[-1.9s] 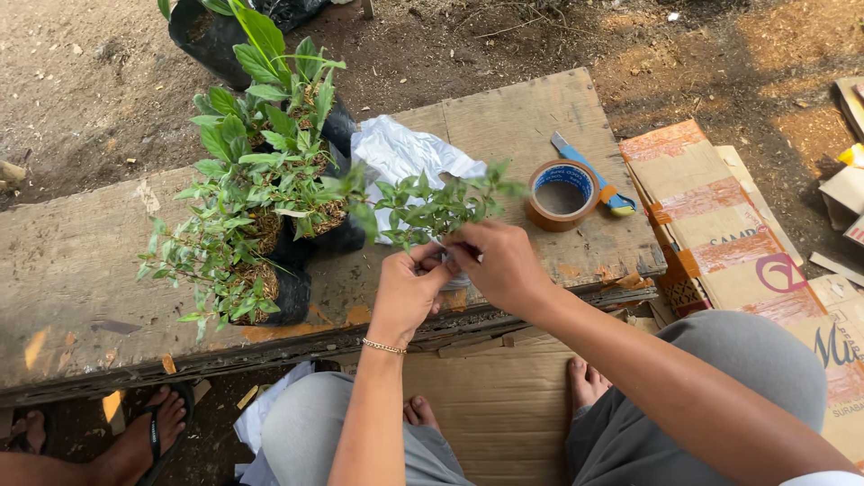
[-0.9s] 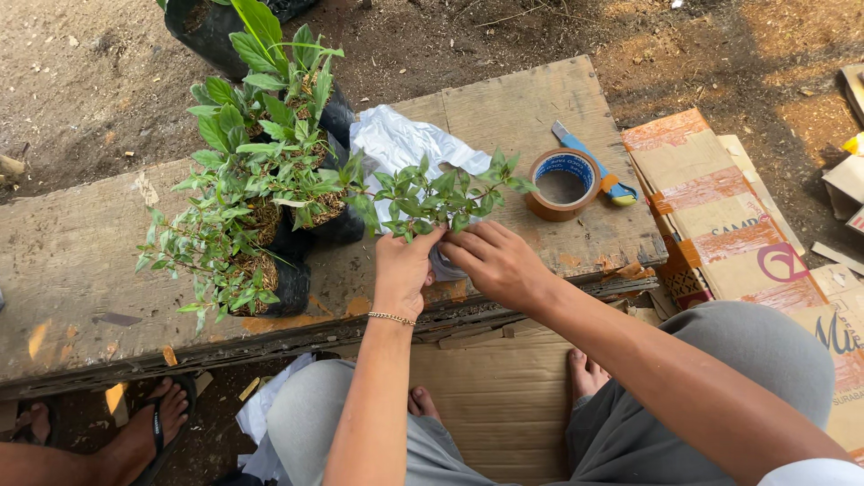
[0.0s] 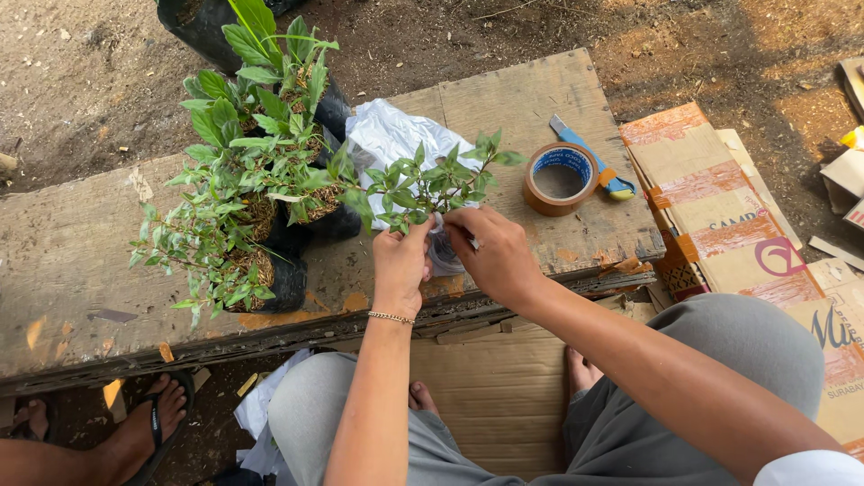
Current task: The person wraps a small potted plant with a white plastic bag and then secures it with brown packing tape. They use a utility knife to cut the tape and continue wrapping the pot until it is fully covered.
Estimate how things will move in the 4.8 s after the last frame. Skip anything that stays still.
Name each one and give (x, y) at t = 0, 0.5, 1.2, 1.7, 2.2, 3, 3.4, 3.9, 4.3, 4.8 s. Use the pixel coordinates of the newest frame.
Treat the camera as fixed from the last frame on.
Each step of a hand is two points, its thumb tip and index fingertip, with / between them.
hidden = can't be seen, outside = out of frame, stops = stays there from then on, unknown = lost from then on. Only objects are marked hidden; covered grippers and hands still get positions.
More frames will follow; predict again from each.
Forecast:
small potted plant in white plastic bag: (437, 213) (436, 213) (440, 215) (440, 213) (438, 216) (438, 209) (445, 209) (442, 215) (442, 212) (465, 213)
left hand: (430, 217)/(429, 232) (430, 237)/(433, 233) (439, 234)/(427, 238) (441, 237)/(432, 240) (436, 243)/(425, 245) (446, 246)/(428, 235) (447, 240)/(434, 244) (447, 247)/(435, 245) (486, 271)/(445, 261) (467, 266)/(420, 208)
right hand: (451, 232)/(450, 216) (457, 231)/(447, 220) (456, 229)/(466, 214) (458, 219)/(461, 209) (462, 215)/(469, 213) (464, 184)/(459, 172) (462, 190)/(460, 177) (457, 185)/(446, 179) (456, 182)/(439, 171) (497, 182)/(483, 192)

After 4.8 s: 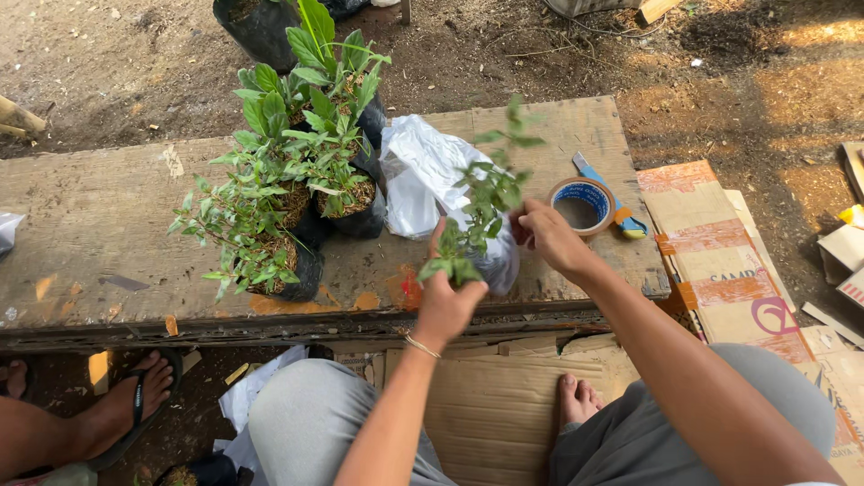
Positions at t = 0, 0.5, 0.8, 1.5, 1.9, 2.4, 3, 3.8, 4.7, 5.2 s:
roll of brown packing tape: (582, 208) (582, 208) (582, 208) (582, 208) (582, 208) (583, 203) (605, 173) (467, 296) (376, 311) (444, 330)
left hand: (480, 283)/(442, 222) (467, 252)/(452, 213) (477, 244)/(459, 212) (482, 251)/(443, 224) (479, 254)/(442, 224) (474, 252)/(440, 224) (497, 297)/(445, 258) (460, 342)/(405, 269) (353, 346)/(343, 298) (399, 308)/(412, 304)
right hand: (517, 207)/(502, 215) (504, 249)/(511, 220) (497, 234)/(506, 225) (482, 236)/(487, 218) (483, 242)/(481, 227) (546, 211)/(559, 207) (605, 187)/(612, 197) (489, 276)/(509, 268) (415, 318)/(395, 265) (470, 357)/(438, 294)

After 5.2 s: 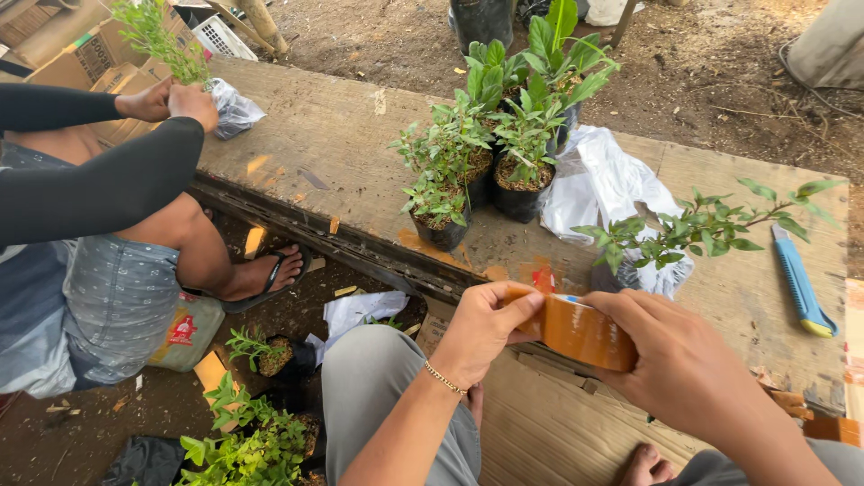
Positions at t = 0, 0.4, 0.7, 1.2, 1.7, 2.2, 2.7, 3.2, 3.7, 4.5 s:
roll of brown packing tape: (589, 331) (677, 397) (671, 401) (674, 365) (727, 340) (785, 324) outside (821, 330) (748, 332) (699, 334)
left hand: (537, 296)/(547, 299) (603, 337)/(621, 333) (617, 353)/(632, 351) (620, 333)/(619, 317) (582, 293)/(576, 299) (612, 299)/(608, 304) (743, 332)/(743, 319) (663, 303)/(663, 291) (569, 297)/(581, 288) (579, 256)/(567, 262)
right hand: (594, 371)/(588, 298) (720, 404)/(699, 375) (704, 399)/(705, 411) (681, 343)/(704, 373) (705, 316)/(716, 321) (753, 294)/(753, 288) (853, 294)/(856, 306) (781, 291)/(793, 304) (730, 286)/(732, 301) (699, 286)/(706, 306)

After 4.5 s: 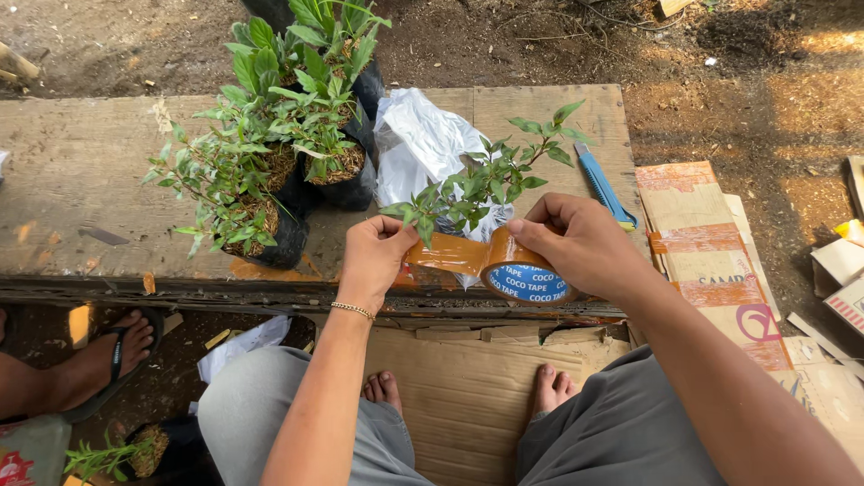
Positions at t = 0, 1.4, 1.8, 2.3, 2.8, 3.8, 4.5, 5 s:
small potted plant in white plastic bag: (470, 212) (470, 212) (470, 212) (473, 217) (473, 219) (469, 210) (483, 192) (495, 214)
roll of brown packing tape: (528, 267) (557, 226) (549, 227) (532, 232) (531, 234) (531, 228) (486, 273) (481, 301)
left hand: (419, 225)/(412, 234) (444, 224)/(441, 236) (447, 221)/(438, 236) (459, 226)/(443, 233) (449, 235)/(447, 235) (458, 255)/(415, 221) (500, 229)/(482, 189) (496, 239)/(485, 201)
right hand: (513, 225)/(527, 240) (542, 197)/(547, 202) (541, 199)/(553, 209) (491, 234)/(546, 238) (490, 235)/(547, 233) (488, 224)/(528, 230) (472, 277)/(488, 260) (483, 280)/(479, 284)

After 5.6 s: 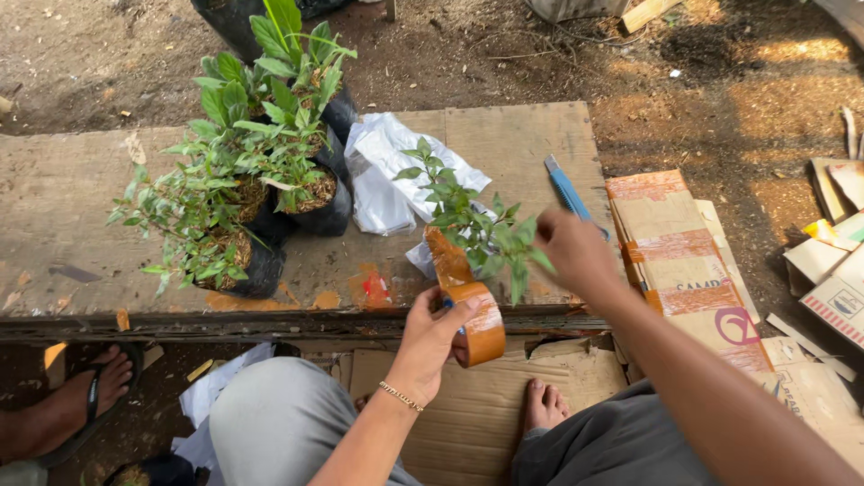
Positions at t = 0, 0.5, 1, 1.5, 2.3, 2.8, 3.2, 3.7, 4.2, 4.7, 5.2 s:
roll of brown packing tape: (474, 324) (497, 317) (508, 275) (499, 276) (491, 271) (487, 301) (484, 334) (483, 339) (483, 338) (467, 340) (459, 345)
blue utility knife: (571, 196) (533, 241) (511, 269) (492, 257) (451, 236) (465, 294) (559, 309) (487, 300) (477, 295) (503, 294) (544, 252)
left hand: (471, 301)/(457, 290) (482, 285)/(484, 275) (506, 290)/(501, 269) (507, 290)/(494, 270) (502, 278)/(504, 273) (491, 288)/(492, 270) (486, 334)/(483, 294) (482, 332)/(480, 299) (483, 327)/(482, 297) (471, 331)/(470, 306) (456, 336)/(466, 308)
right hand: (526, 238)/(528, 234) (569, 209)/(568, 180) (527, 234)/(523, 214) (499, 261)/(497, 247) (475, 249)/(471, 246) (486, 298)/(474, 274) (606, 332)/(611, 294) (551, 329)/(522, 302) (543, 313)/(504, 294) (565, 310)/(538, 288) (551, 255)/(546, 246)

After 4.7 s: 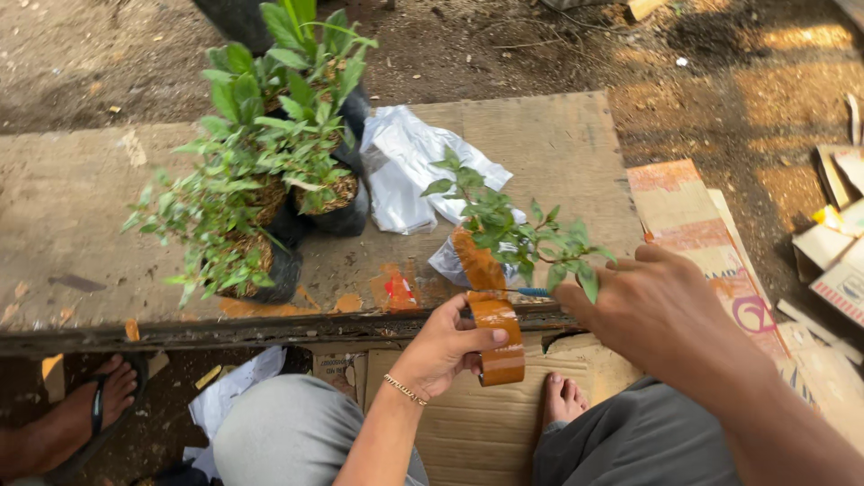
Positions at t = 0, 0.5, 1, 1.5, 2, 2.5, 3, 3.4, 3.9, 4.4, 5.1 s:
small potted plant in white plastic bag: (489, 243) (489, 243) (489, 243) (489, 243) (489, 243) (485, 239) (489, 241) (493, 238) (466, 239) stops
roll of brown packing tape: (495, 340) (488, 345) (491, 348) (489, 349) (488, 365) (429, 352) (407, 361) (404, 359) (412, 353) (460, 332) (494, 325)
blue utility knife: (543, 293) (569, 247) (589, 298) (535, 301) (582, 255) (592, 224) stops
left hand: (501, 331)/(495, 304) (486, 337)/(490, 306) (494, 334)/(495, 315) (480, 316)/(491, 319) (492, 340)/(498, 332) (425, 329)/(429, 307) (404, 341)/(403, 313) (401, 340)/(400, 314) (407, 334)/(404, 309) (426, 324)/(434, 299) (452, 290)/(460, 295)
right hand: (602, 307)/(572, 285) (573, 249)/(567, 240) (610, 309)/(625, 294) (582, 327)/(556, 300) (619, 243)/(593, 245) (475, 285)/(500, 184) (489, 303)/(489, 220) (474, 283)/(480, 217) (466, 324)/(523, 231) (481, 383)/(483, 330) (528, 384)/(517, 311)

